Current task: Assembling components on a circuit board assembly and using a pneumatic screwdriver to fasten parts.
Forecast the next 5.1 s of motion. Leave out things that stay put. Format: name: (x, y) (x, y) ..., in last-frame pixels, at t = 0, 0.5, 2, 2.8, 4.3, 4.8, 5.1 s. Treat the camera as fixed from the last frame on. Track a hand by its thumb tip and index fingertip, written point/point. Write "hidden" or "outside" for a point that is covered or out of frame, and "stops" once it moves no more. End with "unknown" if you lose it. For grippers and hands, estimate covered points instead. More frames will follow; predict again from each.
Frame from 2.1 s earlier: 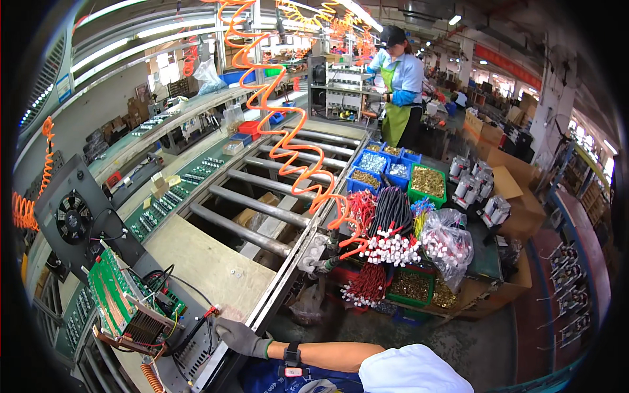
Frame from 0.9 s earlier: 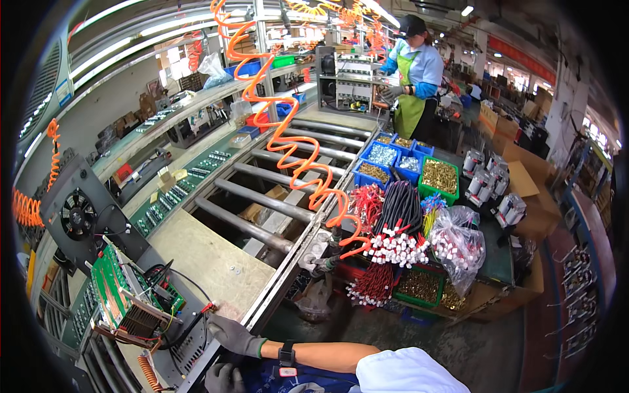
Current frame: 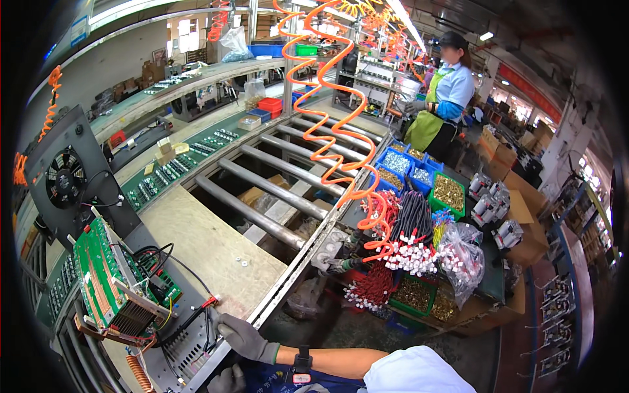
grey transformer with silver windings and black bracket: (506, 236) (506, 236) (504, 236) (503, 249) (504, 253) stops
left hand: (236, 367)/(235, 369) (260, 372)/(257, 374) (254, 369)/(252, 371) (264, 371)/(263, 374) (269, 379)/(267, 381) stops
right hand: (221, 328)/(217, 328) (219, 329)/(216, 326) (507, 231)/(516, 225) (504, 242)/(521, 240) (505, 242)/(515, 234) (508, 241)/(517, 237) (511, 242)/(519, 240)

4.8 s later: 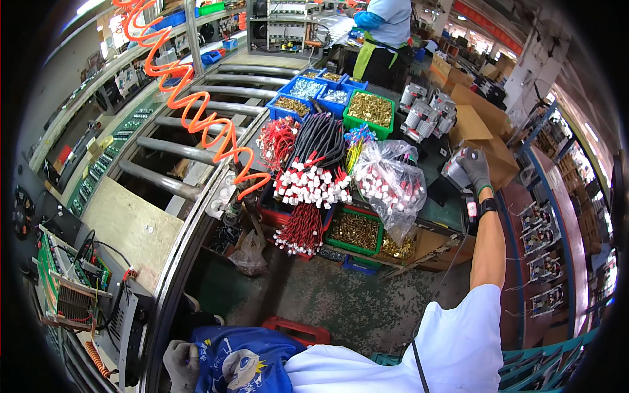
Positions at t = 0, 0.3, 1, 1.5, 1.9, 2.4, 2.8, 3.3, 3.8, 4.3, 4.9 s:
grey transformer with silver windings and black bracket: (456, 172) (458, 176) (466, 188) (420, 189) (277, 196) (109, 296) (119, 295) (110, 304) (117, 303) (102, 305) (100, 313)
left hand: (192, 348)/(191, 351) (193, 347)/(192, 350) (206, 340)/(204, 341) (218, 335)/(212, 334) (211, 357)/(155, 321) (129, 343)/(122, 331) (118, 347)/(117, 346) (126, 356)/(129, 364) (121, 351)/(124, 355) (121, 344)/(128, 352) (119, 337)/(119, 334)
right hand: (459, 158)/(471, 154) (464, 160)/(475, 158) (478, 177)/(489, 177) (349, 218)/(383, 198) (248, 257)/(290, 187) (120, 300)/(109, 248) (109, 294)/(107, 258) (91, 291)/(107, 273) (116, 305)/(119, 270) (103, 303)/(94, 267) (106, 317)/(89, 284)

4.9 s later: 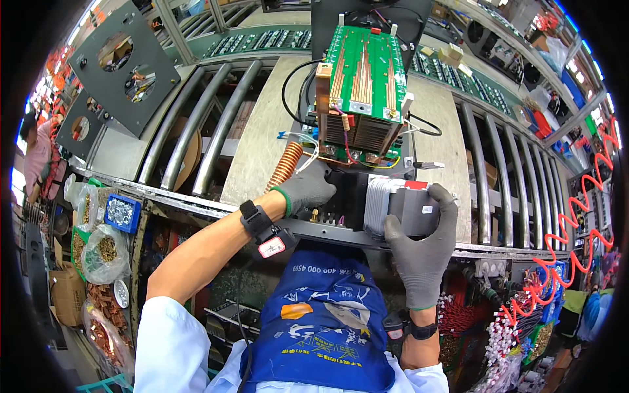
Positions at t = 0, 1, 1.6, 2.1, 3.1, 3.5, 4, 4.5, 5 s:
grey transformer with silver windings and black bracket: (396, 207) (379, 209) (371, 209) (366, 211) (344, 205) (332, 210) (340, 214) stops
left hand: (330, 189)/(324, 179) (325, 196)/(323, 198) (326, 215)/(326, 193) (357, 228)/(353, 183) (327, 235)/(328, 175) (331, 241)/(319, 180) (334, 239)/(333, 178) stops
right hand: (396, 222)/(432, 191) (370, 230)/(399, 196) (355, 234)/(384, 203) (350, 234)/(380, 210) (343, 231)/(363, 199) (378, 232)/(393, 201) (395, 198)/(394, 189) (394, 191)/(397, 184) (396, 206)/(396, 200)

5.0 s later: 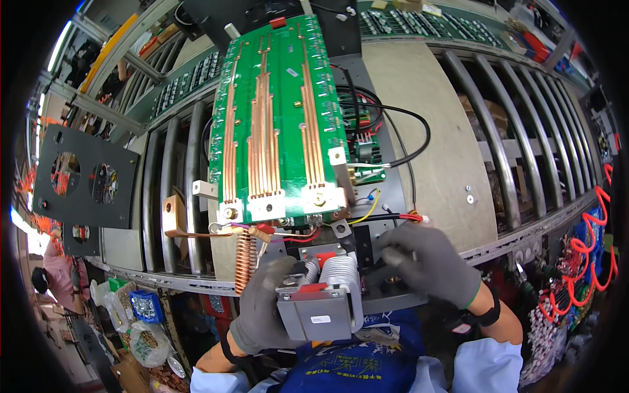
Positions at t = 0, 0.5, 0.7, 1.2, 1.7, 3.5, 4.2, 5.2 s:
grey transformer with silver windings and black bracket: (320, 302) (311, 296) (315, 290) (311, 280) (315, 279) (320, 281) (318, 281) (314, 286)
left hand: (325, 314)/(293, 266) (322, 328)/(281, 257) (318, 321)/(283, 254) (321, 311)/(284, 248) (316, 310)/(285, 245) (323, 319)/(294, 251) (320, 311)/(294, 245) (235, 316)/(219, 300)
right hand: (390, 254)/(388, 244) (359, 291)/(360, 289) (360, 287)/(362, 286) (391, 230)/(390, 220) (389, 261)/(385, 251) (363, 232)/(370, 222) (357, 218)/(361, 208) (429, 231)/(431, 211)

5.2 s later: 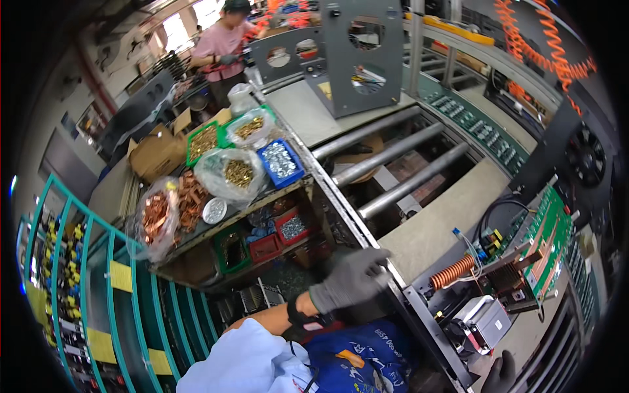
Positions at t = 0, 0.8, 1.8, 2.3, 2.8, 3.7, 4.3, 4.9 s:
grey transformer with silver windings and black bracket: (482, 324) (482, 324) (482, 324) (474, 307) (449, 275) (460, 275) stops
left hand: (386, 279)/(388, 258) (250, 171)/(249, 168) (428, 345)/(434, 340) (418, 268)/(421, 258) (399, 216)/(407, 210) (436, 289)/(444, 239) (442, 293)/(450, 247) (440, 294)/(447, 248)
right hand: (500, 357)/(506, 351) (484, 383)/(491, 375) (456, 373)/(464, 369) (487, 356)/(482, 351) (449, 351)/(451, 345) (444, 313)/(440, 306) (459, 294)/(458, 289) (459, 294)/(462, 288)

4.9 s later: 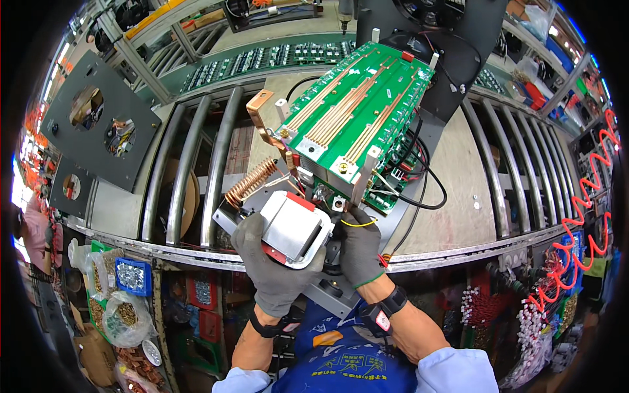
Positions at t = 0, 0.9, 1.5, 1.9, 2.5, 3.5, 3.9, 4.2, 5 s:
left hand: (313, 246)/(261, 217) (312, 248)/(261, 220) (315, 247)/(266, 220) (318, 248)/(264, 222) (315, 258)/(260, 221) (314, 249)/(263, 217) (303, 246)/(259, 210) (305, 245)/(261, 206) (297, 260)/(250, 218)
right hand: (342, 212)/(340, 205) (341, 212)/(337, 205) (343, 212)/(338, 205) (346, 213)/(340, 208) (350, 215)/(342, 211) (347, 219)/(335, 209) (337, 212)/(328, 207) (335, 212)/(328, 216) (332, 219)/(325, 213)

